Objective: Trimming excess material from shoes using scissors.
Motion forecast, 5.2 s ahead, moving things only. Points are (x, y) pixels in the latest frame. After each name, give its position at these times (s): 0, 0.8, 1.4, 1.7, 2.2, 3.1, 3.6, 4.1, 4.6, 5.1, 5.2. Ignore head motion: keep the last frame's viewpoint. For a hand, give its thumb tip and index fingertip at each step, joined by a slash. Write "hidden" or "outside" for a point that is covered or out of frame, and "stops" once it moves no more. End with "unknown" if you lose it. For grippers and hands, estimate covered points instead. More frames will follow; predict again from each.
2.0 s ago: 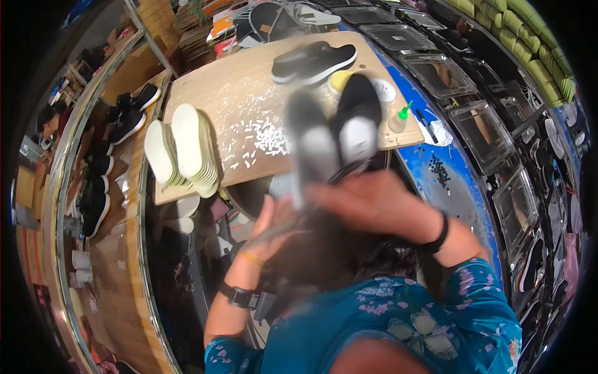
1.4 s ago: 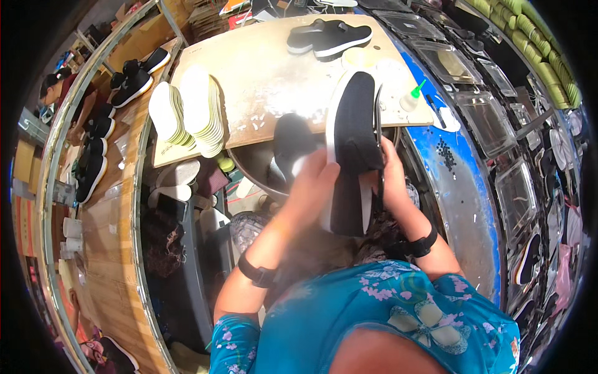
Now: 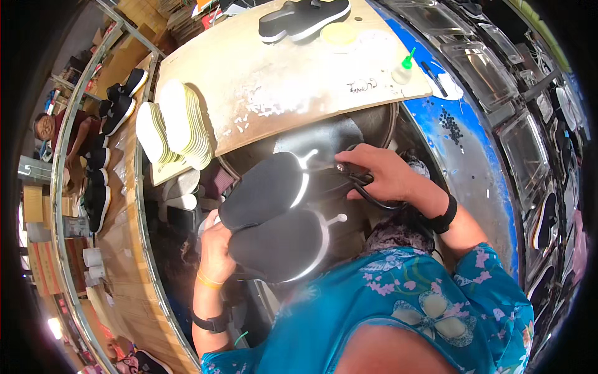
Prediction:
black-handled scissors: (348, 172) (365, 211) (323, 210) (313, 225) (332, 210) (290, 222) (249, 212) (272, 92) (258, 9) outside outside
black shoe with orange sole: (278, 245) (283, 227) (212, 213) (224, 198) (249, 182) (116, 251) (113, 250) (95, 149) (93, 157) stops
black shoe with orange sole: (263, 190) (262, 184) (242, 174) (252, 166) (272, 157) (94, 253) (108, 273) (95, 170) (82, 176) stops
black shoe with black sole: (283, 21) (283, 21) (283, 21) (283, 21) (283, 21) (283, 21) (283, 21) (283, 21) (283, 21) outside (246, 7)
black shoe with black sole: (320, 17) (320, 17) (320, 17) (320, 17) (320, 17) (320, 17) (320, 17) (320, 17) (320, 17) outside (291, 11)
left hand: (247, 235)/(250, 217) (244, 222)/(251, 208) (229, 223)/(249, 203) (223, 192)/(247, 171) (257, 184)/(280, 171) (110, 270)/(110, 274) (122, 265)/(118, 263) (83, 160)/(79, 166) (98, 160)/(98, 156) (215, 134)/(224, 128) (215, 115)/(231, 109)
right hand: (353, 196)/(342, 157) (370, 227)/(363, 203) (335, 235)/(328, 205) (329, 246)/(319, 215) (344, 227)/(336, 202) (287, 240)/(284, 213) (250, 229)/(249, 205) (258, 110)/(267, 91) (266, 14)/outside outside outside

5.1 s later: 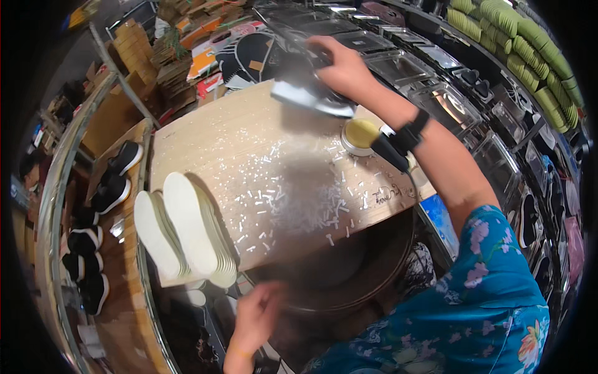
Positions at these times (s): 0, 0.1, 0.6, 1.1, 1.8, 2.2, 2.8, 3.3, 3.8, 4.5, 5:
black-handled scissors: (304, 47) (309, 93) (338, 370) (414, 305) (397, 311) (411, 323) (402, 332) (386, 336) (388, 348) (405, 312) (407, 308)
black shoe with black sole: (297, 75) (284, 122) (307, 297) (298, 288) (302, 329) (291, 315) (273, 310) (268, 295) (293, 290) (285, 275) (303, 294)
black shoe with black sole: (316, 95) (334, 130) (348, 283) (343, 284) outside (324, 357) (270, 360) (269, 356) (302, 348) (344, 302) (354, 293)
left hand: (276, 298)/(279, 285) (278, 283)/(286, 268) (311, 323)/(308, 308) (343, 301)/(323, 311) outside/(311, 358) (297, 366)/(297, 354) (294, 348)/(295, 343) (276, 360)/(287, 349) (291, 366)/(309, 357) (316, 304)/(315, 317) (345, 338)/(326, 326)
right hand: (304, 79)/(301, 46) (317, 131)/(305, 80) (359, 358)/(340, 358) (415, 323)/(404, 304) (404, 323)/(395, 303) (412, 337)/(405, 316) (406, 343)/(400, 323) (394, 347)/(387, 331) (397, 357)/(391, 341) (405, 324)/(393, 314) (406, 322)/(398, 309)

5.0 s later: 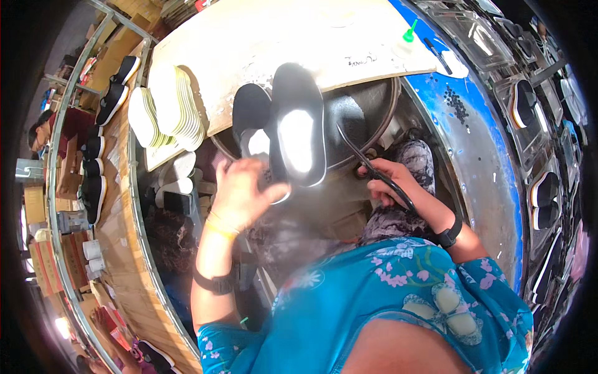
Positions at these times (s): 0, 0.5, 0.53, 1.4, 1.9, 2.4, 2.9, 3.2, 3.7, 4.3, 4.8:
black-handled scissors: (370, 168) (368, 104) (363, 93) (247, 75) (231, 151) (219, 154) (221, 153) (227, 152) (232, 138) (249, 122) (257, 122)
black shoe with black sole: (254, 136) (206, 156) (206, 152) (247, 175) (250, 229) (245, 236) (246, 232) (254, 232) (253, 218) (246, 199) (251, 195)
left hand: (282, 183)/(264, 164) (198, 166)/(205, 137) (195, 169)/(201, 135) (186, 188)/(155, 152) (224, 182)/(216, 165) (205, 173)/(209, 171) (213, 187)/(211, 178) (222, 189)/(218, 181) (226, 162)/(222, 163) (225, 157)/(223, 147) (197, 153)/(192, 153)
right hand: (366, 186)/(361, 171) (339, 155)/(344, 91) (330, 151)/(340, 73) (229, 130)/(241, 61) (236, 186)/(228, 134) (227, 189)/(223, 141) (229, 181)/(230, 136) (238, 179)/(233, 137) (238, 166)/(244, 126) (254, 153)/(259, 107) (251, 147)/(259, 103)

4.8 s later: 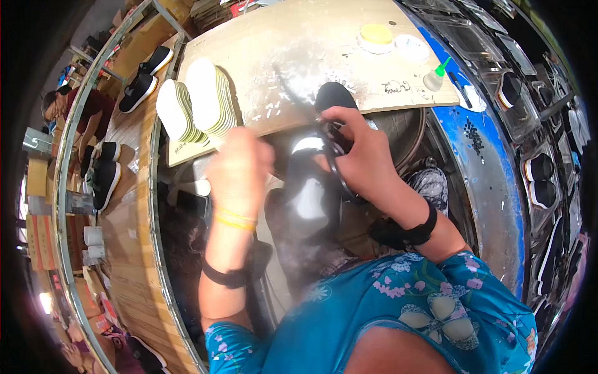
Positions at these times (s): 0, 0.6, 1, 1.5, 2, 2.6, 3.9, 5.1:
black-handled scissors: (324, 131) (330, 125) (308, 130) (306, 139) (299, 146) (300, 150) (288, 163) (295, 171)
black shoe with black sole: (310, 198) (320, 205) (322, 213) (314, 224) (309, 225) (321, 229) (304, 233) (291, 232)
left hand: (254, 152)/(250, 150) (282, 157)/(282, 138) (297, 170)/(299, 149) (292, 184)/(299, 162) (292, 186)/(298, 162) (298, 172)/(296, 171) (273, 168)/(287, 170) (238, 191)/(235, 185)
right hand: (315, 153)/(327, 114) (315, 159)/(320, 117) (302, 166)/(315, 123) (303, 188)/(298, 136) (301, 191)/(296, 137) (295, 174)/(302, 142) (286, 190)/(291, 156) (283, 191)/(290, 158)

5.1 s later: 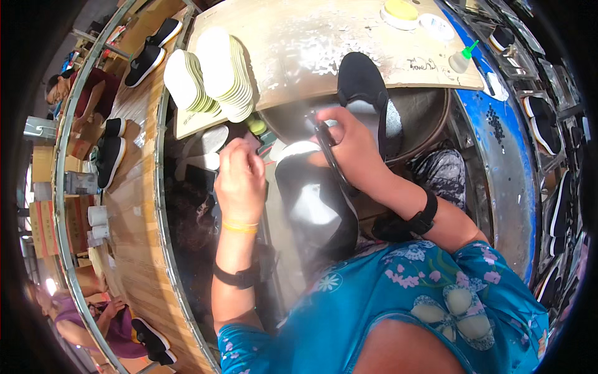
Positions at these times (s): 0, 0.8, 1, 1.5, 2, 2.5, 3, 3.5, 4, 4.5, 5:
black-handled scissors: (322, 136) (319, 124) (320, 124) (319, 125) (321, 125) (307, 137) (311, 137) (331, 129) (407, 118) (408, 128) (401, 130)
black shoe with black sole: (315, 204) (321, 196) (317, 193) (324, 199) (327, 192) (315, 200) (323, 203) (319, 190) (323, 171) (307, 125) (322, 118)
left hand: (257, 155)/(254, 148) (289, 147)/(294, 138) (280, 137)/(277, 132) (299, 155)/(303, 143) (279, 142)/(277, 138) (274, 153)/(272, 149) (288, 162)/(289, 157) (196, 174)/(204, 182) (255, 161)/(290, 150) (329, 183)/(325, 173) (344, 159)/(341, 150)
right hand: (308, 157)/(317, 122) (312, 148)/(321, 114) (314, 147)/(322, 115) (311, 138)/(322, 114) (309, 148)/(319, 115) (302, 159)/(308, 123) (304, 156)/(313, 125) (315, 150)/(322, 113) (359, 171)/(391, 101) (404, 155)/(398, 124) (394, 149)/(391, 129)

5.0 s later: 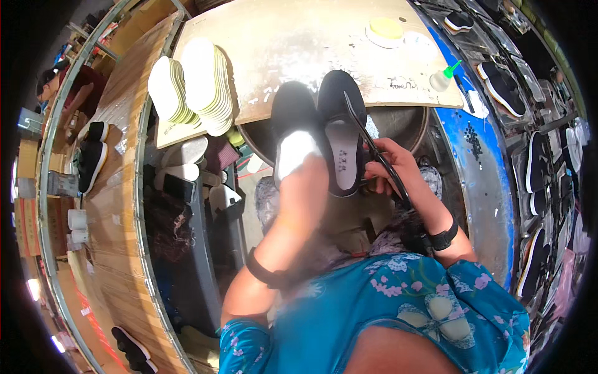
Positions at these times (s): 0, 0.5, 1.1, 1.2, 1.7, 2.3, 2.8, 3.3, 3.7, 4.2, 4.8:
black-handled scissors: (374, 150) (359, 137) (371, 148) (382, 135) (372, 155) (346, 192) (295, 203) (389, 129) (518, 55) (464, 15) outside
black shoe with black sole: (297, 136) (287, 151) (273, 152) (265, 152) (189, 176) (88, 270) (113, 346) hidden hidden hidden hidden
black shoe with black sole: (343, 133) (333, 144) (304, 157) (298, 155) (109, 154) (114, 290) (108, 326) hidden hidden hidden hidden
left hand: (317, 176)/(315, 167) (316, 186)/(311, 172) (319, 190)/(305, 188) (304, 173)/(294, 177) (133, 241)/(140, 215) (111, 313)/(116, 308) (117, 323)/(111, 325) (296, 173)/(291, 156) (373, 129)/(365, 129) (366, 123)/(356, 124) (361, 94)/(356, 97)
right hand: (366, 168)/(365, 148) (355, 151)/(367, 133) (355, 146)/(362, 136) (370, 138)/(375, 130) (368, 169)/(362, 156) (338, 210)/(334, 185) (291, 221)/(290, 197) (392, 152)/(380, 123) (513, 57)/(518, 47) (467, 20)/(469, 12) outside

